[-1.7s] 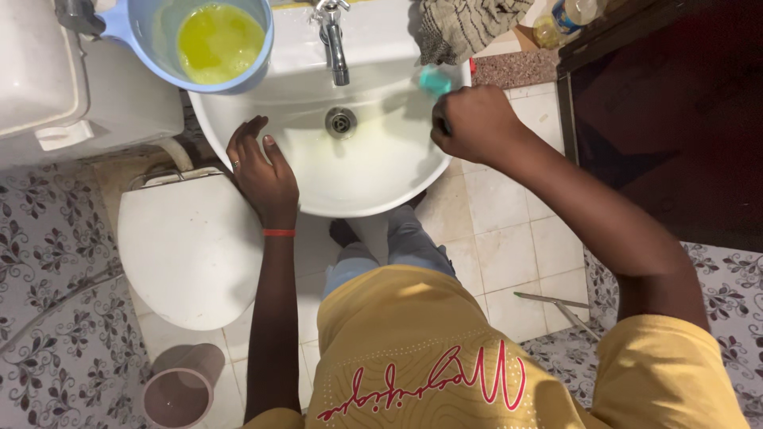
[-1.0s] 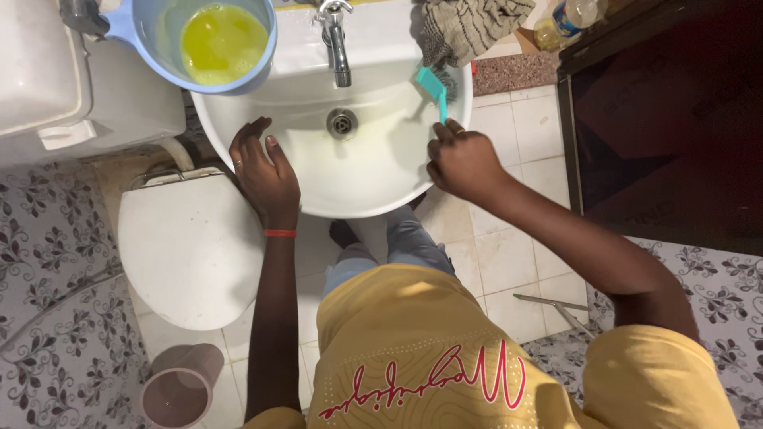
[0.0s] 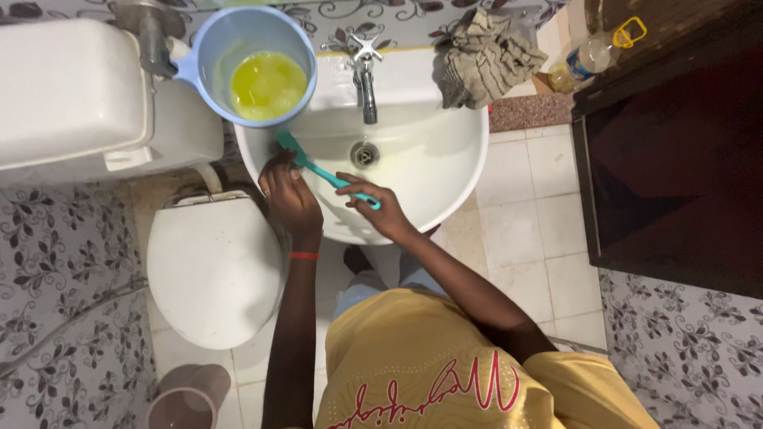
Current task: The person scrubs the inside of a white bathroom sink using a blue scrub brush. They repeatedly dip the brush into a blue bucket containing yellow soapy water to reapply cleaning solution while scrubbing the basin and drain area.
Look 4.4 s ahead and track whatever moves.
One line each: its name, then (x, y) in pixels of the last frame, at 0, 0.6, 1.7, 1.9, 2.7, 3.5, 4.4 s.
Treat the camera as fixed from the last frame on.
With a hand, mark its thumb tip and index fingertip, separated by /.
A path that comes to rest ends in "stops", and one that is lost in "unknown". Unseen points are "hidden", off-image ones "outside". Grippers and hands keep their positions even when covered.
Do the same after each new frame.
turquoise scrub brush: (327, 175) (321, 176) (324, 185) (365, 184) (422, 191) (275, 98) (424, 158)
left hand: (294, 170)/(295, 152) (293, 177)/(290, 161) (293, 208)/(262, 170) (292, 206)/(263, 169) (302, 177)/(286, 159) (326, 172)/(321, 171) (325, 170)/(322, 170)
right hand: (355, 201)/(340, 191) (350, 205)/(338, 199) (380, 201)/(366, 201) (386, 214)/(376, 209) (437, 213)/(429, 204) (301, 112)/(288, 100) (433, 194)/(433, 186)

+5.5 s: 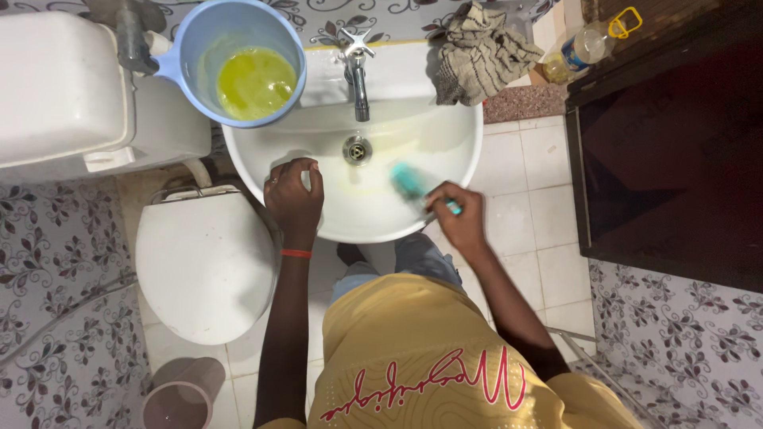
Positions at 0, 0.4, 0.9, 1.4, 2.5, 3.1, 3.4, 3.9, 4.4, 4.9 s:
turquoise scrub brush: (423, 194) (420, 214) (407, 214) (401, 213) (433, 156) (428, 151) (329, 172) (370, 176) (351, 172) (351, 176)
left hand: (314, 166)/(312, 166) (313, 165)/(312, 166) (312, 165)/(314, 166) (312, 166)/(314, 167) (313, 165)/(315, 166) (314, 166)/(316, 166) (313, 166)/(315, 164) (315, 166)/(306, 154) (308, 168)/(297, 153) (317, 168)/(293, 148)
right hand: (438, 201)/(431, 204) (437, 217)/(428, 218) (427, 219)/(414, 216) (436, 215)/(417, 201) (423, 198)/(416, 177) (433, 177)/(429, 156) (358, 193)/(345, 176) (388, 194)/(379, 174) (370, 203)/(362, 179) (367, 201)/(360, 179)

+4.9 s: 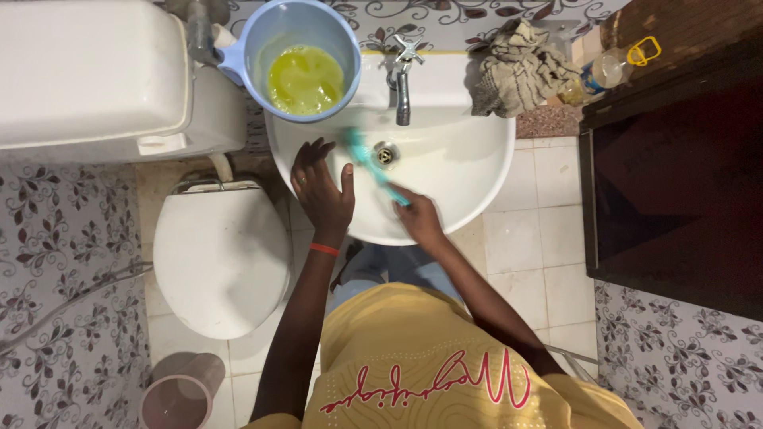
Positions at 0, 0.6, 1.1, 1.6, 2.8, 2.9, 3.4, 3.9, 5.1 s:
turquoise scrub brush: (378, 175) (455, 164) (378, 193) (377, 202) (408, 218) (411, 217) (383, 213) (422, 213) (388, 181)
right hand: (392, 201)/(387, 179) (449, 191)/(460, 179) (389, 211)/(388, 199) (403, 213)/(392, 205) (432, 240)/(416, 224) (434, 234)/(420, 221) (400, 233)/(389, 220) (445, 218)/(432, 210) (393, 204)/(391, 191)

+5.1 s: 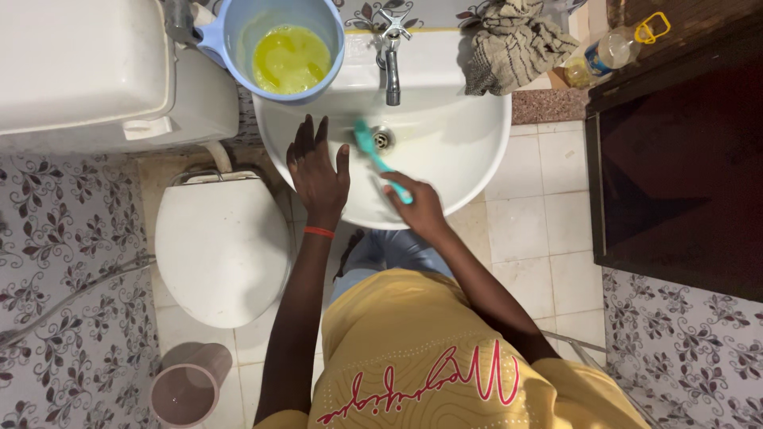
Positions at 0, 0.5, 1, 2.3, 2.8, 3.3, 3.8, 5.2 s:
turquoise scrub brush: (381, 166) (427, 152) (378, 178) (459, 142) (399, 191) (442, 157) (437, 154) (410, 153)
left hand: (346, 144)/(324, 117) (336, 155)/(307, 118) (323, 156)/(293, 120) (319, 150)/(306, 128) (320, 151)/(308, 125) (323, 150)/(310, 127) (322, 151)/(313, 128) (311, 167)/(291, 131)
right hand: (387, 189)/(385, 176) (422, 188)/(420, 170) (400, 197)/(390, 180) (504, 171)/(500, 151) (413, 213)/(406, 197) (435, 191)/(433, 173) (429, 191)/(429, 173) (406, 186)/(404, 169)

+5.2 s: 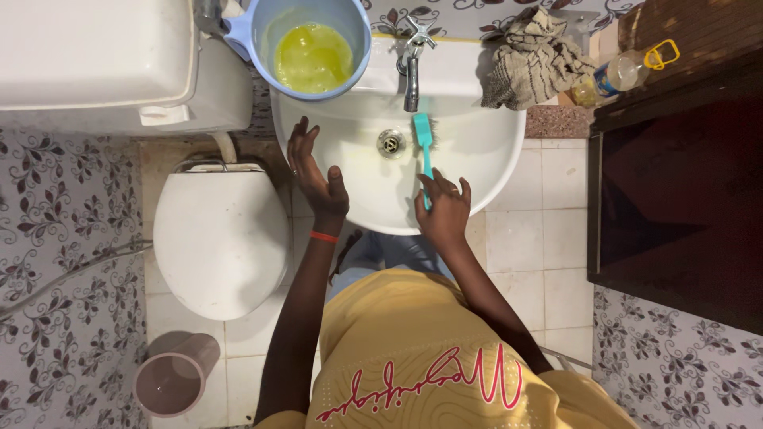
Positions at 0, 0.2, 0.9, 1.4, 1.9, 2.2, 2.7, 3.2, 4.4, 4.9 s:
turquoise scrub brush: (427, 160) (371, 160) (340, 158) (432, 168) (446, 161) (368, 163) (443, 176) (435, 169) (459, 156) (418, 168)
left hand: (334, 165)/(315, 128) (334, 166)/(316, 128) (333, 166)/(320, 124) (329, 162)/(324, 125) (331, 157)/(324, 123) (334, 156)/(328, 123) (338, 156)/(330, 123) (338, 155)/(330, 123) (342, 152)/(337, 123) (355, 144)/(329, 116)
right hand: (420, 192)/(419, 175) (384, 187)/(379, 170) (363, 189)/(356, 171) (428, 199)/(427, 183) (432, 194)/(433, 175) (376, 190)/(372, 173) (428, 215)/(419, 206) (425, 206)/(414, 196) (447, 192)/(437, 182) (418, 200)/(408, 191)

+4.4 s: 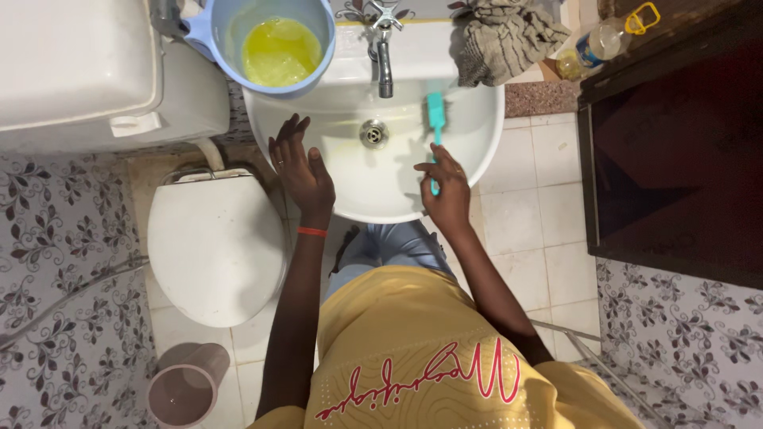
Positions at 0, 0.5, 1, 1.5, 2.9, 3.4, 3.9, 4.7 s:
turquoise scrub brush: (438, 139) (398, 156) (325, 155) (383, 149) (424, 146) (440, 153) (385, 184) (285, 46)
left hand: (313, 147)/(308, 118) (328, 138)/(299, 113) (315, 146)/(282, 112) (311, 147)/(271, 115) (313, 145)/(280, 112) (311, 146)/(283, 113) stops
right hand: (429, 178)/(419, 169) (401, 188)/(391, 181) (346, 185)/(335, 176) (389, 175)/(376, 168) (422, 187)/(413, 175) (435, 190)/(426, 182) (410, 193)/(399, 185) (294, 54)/(275, 32)

